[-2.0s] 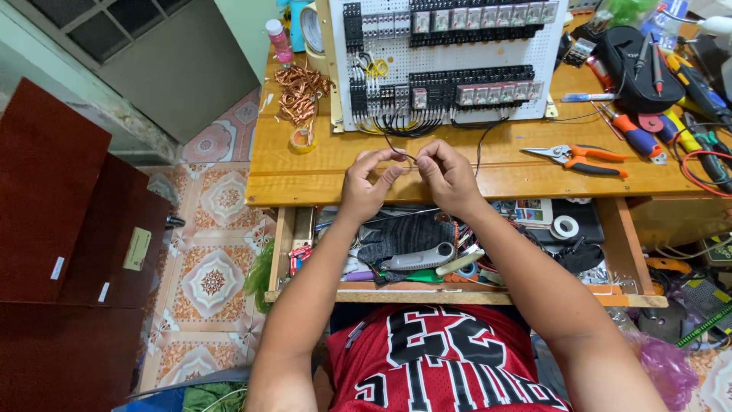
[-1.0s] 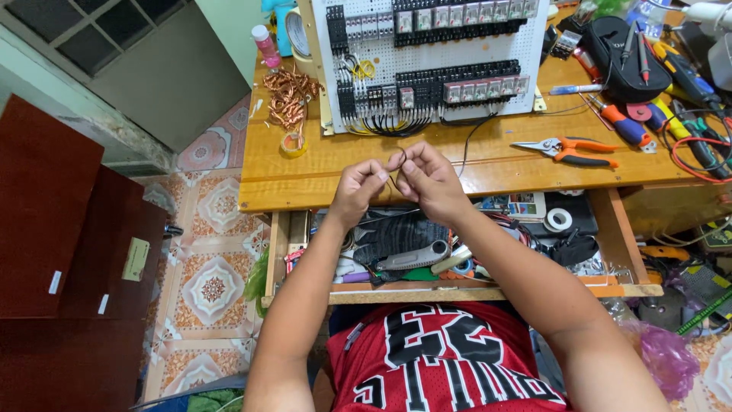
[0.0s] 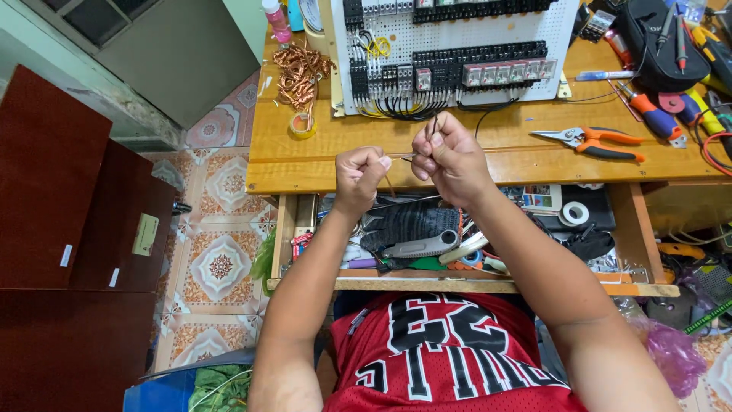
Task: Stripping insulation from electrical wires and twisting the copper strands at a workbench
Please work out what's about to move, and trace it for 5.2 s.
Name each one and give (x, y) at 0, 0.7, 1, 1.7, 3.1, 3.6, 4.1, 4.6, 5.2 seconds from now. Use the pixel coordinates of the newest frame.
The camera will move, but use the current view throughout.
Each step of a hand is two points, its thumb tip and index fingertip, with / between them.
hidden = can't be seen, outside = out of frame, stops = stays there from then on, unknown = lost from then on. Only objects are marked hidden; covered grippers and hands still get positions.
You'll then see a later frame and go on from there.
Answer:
thin black wire with stripped copper end: (406, 158) (438, 143) (475, 149) (456, 156) (472, 128) (482, 133) (434, 175) (426, 181) (496, 126)
left hand: (391, 158)/(370, 181) (334, 128)/(322, 154) (327, 131)/(316, 158) (326, 141)/(318, 166) (401, 148)/(407, 147) (446, 170)/(445, 161) (444, 150)/(442, 145) (423, 135)/(421, 126) (436, 162)/(434, 155)
right hand: (431, 132)/(433, 135) (482, 86)/(486, 89) (356, 91)/(358, 78) (233, 77)/(225, 62) (497, 125)/(491, 123) (499, 128)/(497, 125) (438, 182)/(435, 179) (438, 194)/(432, 189) (513, 123)/(509, 118)

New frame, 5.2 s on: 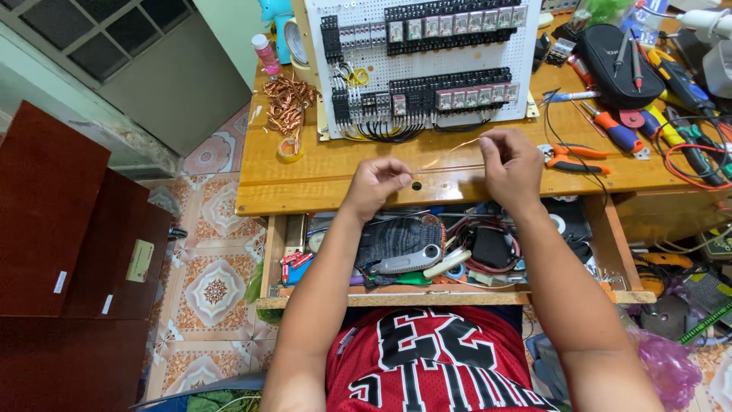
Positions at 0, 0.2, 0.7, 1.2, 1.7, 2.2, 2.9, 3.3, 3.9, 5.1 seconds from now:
thin black wire with stripped copper end: (467, 143) (448, 170) (438, 182) (439, 180) (435, 179) (442, 180) (448, 165) (438, 169) (438, 170) (428, 177)
left hand: (413, 178)/(411, 172) (423, 190)/(423, 183) (425, 195)/(427, 190) (426, 186)/(426, 169) (428, 185)/(430, 179) (434, 197)/(436, 195) (396, 159)/(398, 149) (425, 179)/(426, 174) (426, 185)/(429, 177) (425, 186)/(429, 177)
right hand: (483, 140)/(478, 136) (461, 162)/(458, 141) (442, 178)/(436, 176) (442, 180)/(436, 180) (441, 177)/(435, 178) (450, 167)/(446, 169) (457, 159)/(454, 161) (450, 164)/(448, 166) (447, 164)/(444, 164) (432, 182)/(428, 172)

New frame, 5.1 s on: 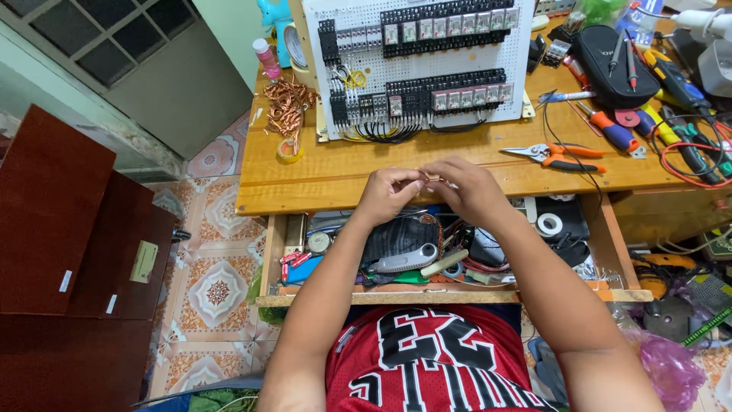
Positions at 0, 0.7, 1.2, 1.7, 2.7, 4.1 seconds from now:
thin black wire with stripped copper end: (426, 176) (425, 183) (420, 190) (426, 182) (435, 178) (416, 183)
right hand: (430, 180)/(425, 171) (427, 184)/(424, 178) (425, 190)/(419, 185) (428, 184)/(424, 180) (438, 179)/(439, 183) (422, 190)/(418, 186)

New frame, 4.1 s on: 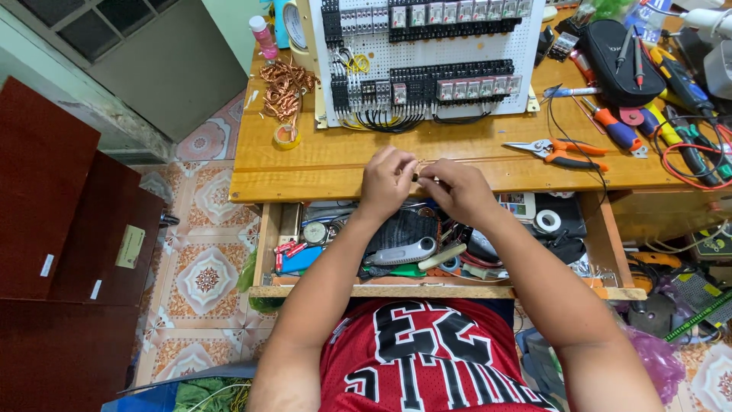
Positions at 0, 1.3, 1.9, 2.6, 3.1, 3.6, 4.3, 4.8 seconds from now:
thin black wire with stripped copper end: (416, 174) (420, 173) (429, 160) (426, 167) (428, 164) (427, 163) (427, 173) (427, 165)
left hand: (417, 163)/(418, 162) (414, 153)/(410, 158) (418, 160)/(418, 148) (424, 172)/(418, 161) (415, 160)/(412, 154) (417, 163)/(419, 159) (418, 184)/(423, 169) (420, 173)/(415, 167)
right hand: (423, 181)/(418, 177) (427, 175)/(423, 172) (440, 159)/(438, 155) (430, 168)/(429, 165) (438, 164)/(438, 162) (435, 163)/(437, 163) (432, 174)/(437, 174) (435, 169)/(438, 171)

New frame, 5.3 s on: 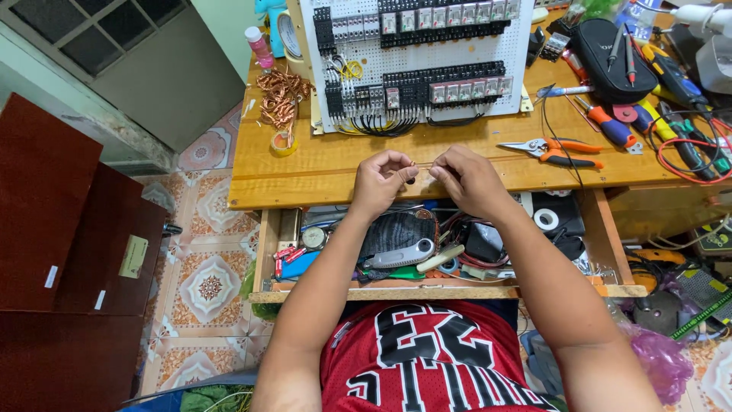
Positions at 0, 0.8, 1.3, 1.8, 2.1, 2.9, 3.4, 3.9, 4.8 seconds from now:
thin black wire with stripped copper end: (424, 167) (425, 165) (425, 168) (424, 157) (426, 156) (429, 164) (454, 122) (498, 80) (449, 139)
left hand: (417, 168)/(411, 163) (412, 165)/(417, 165) (417, 169)/(420, 169) (388, 149)/(391, 148) (398, 154)/(397, 145) (411, 163)/(410, 160) (319, 120)/(324, 122) (311, 135)/(311, 145) (353, 162)/(352, 163)
right hand: (434, 169)/(438, 171) (436, 167)/(440, 170) (431, 170)/(435, 173) (441, 158)/(443, 162) (444, 155)/(446, 163) (444, 157)/(448, 168) (512, 113)/(512, 113) (598, 35)/(584, 41) (554, 110)/(548, 95)

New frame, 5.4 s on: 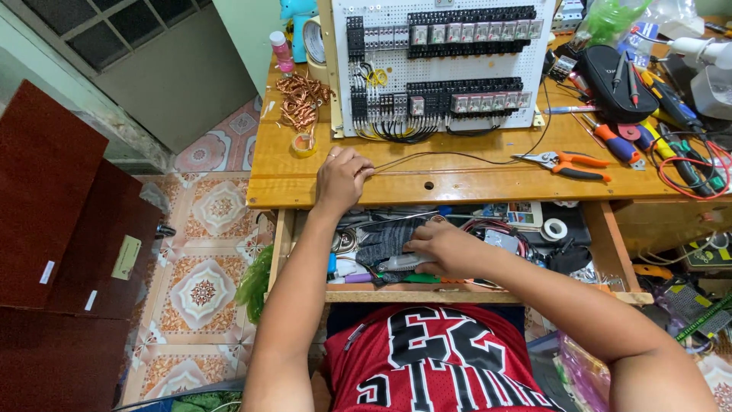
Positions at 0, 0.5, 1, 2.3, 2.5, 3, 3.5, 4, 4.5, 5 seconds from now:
thin black wire with stripped copper end: (463, 154) (459, 155) (474, 164) (486, 182) (501, 187) (523, 183) (521, 184) stops
grey utility knife: (406, 262) (414, 249) (412, 176) (394, 179) (394, 176) (406, 171) (388, 172) stops
left hand: (373, 170)/(370, 170) (373, 170)/(370, 168) (376, 179)/(374, 175) (366, 176)/(368, 171) (364, 176)/(368, 174) (364, 175)/(365, 173) stops
right hand: (415, 272)/(410, 252) (432, 258)/(408, 239) (409, 190)/(404, 171) (391, 188)/(387, 175) (395, 181)/(383, 167) (407, 180)/(388, 160) (395, 178)/(378, 168) (392, 175)/(378, 169) stops

